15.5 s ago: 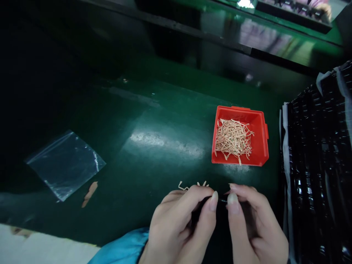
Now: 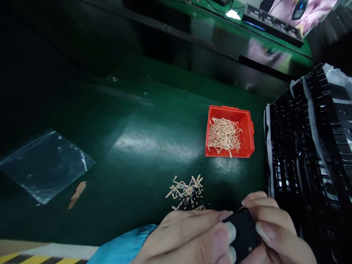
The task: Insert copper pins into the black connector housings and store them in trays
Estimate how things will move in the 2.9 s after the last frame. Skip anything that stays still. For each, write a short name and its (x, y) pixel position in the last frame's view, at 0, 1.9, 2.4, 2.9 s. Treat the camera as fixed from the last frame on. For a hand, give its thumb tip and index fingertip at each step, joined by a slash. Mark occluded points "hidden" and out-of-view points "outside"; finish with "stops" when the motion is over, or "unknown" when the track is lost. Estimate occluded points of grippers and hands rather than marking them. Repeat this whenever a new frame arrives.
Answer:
thin copper-colored pin strip: hidden hidden (177, 204) (183, 199)

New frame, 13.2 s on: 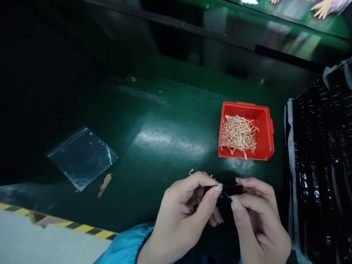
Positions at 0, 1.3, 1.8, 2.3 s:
black connector housing: (227, 194) (230, 205) (230, 208) (215, 204)
left hand: (220, 185)/(222, 198) (223, 191)/(229, 196) (223, 190)/(223, 202) (229, 198)/(218, 199)
right hand: (236, 197)/(229, 202) (250, 201)/(253, 191) unknown

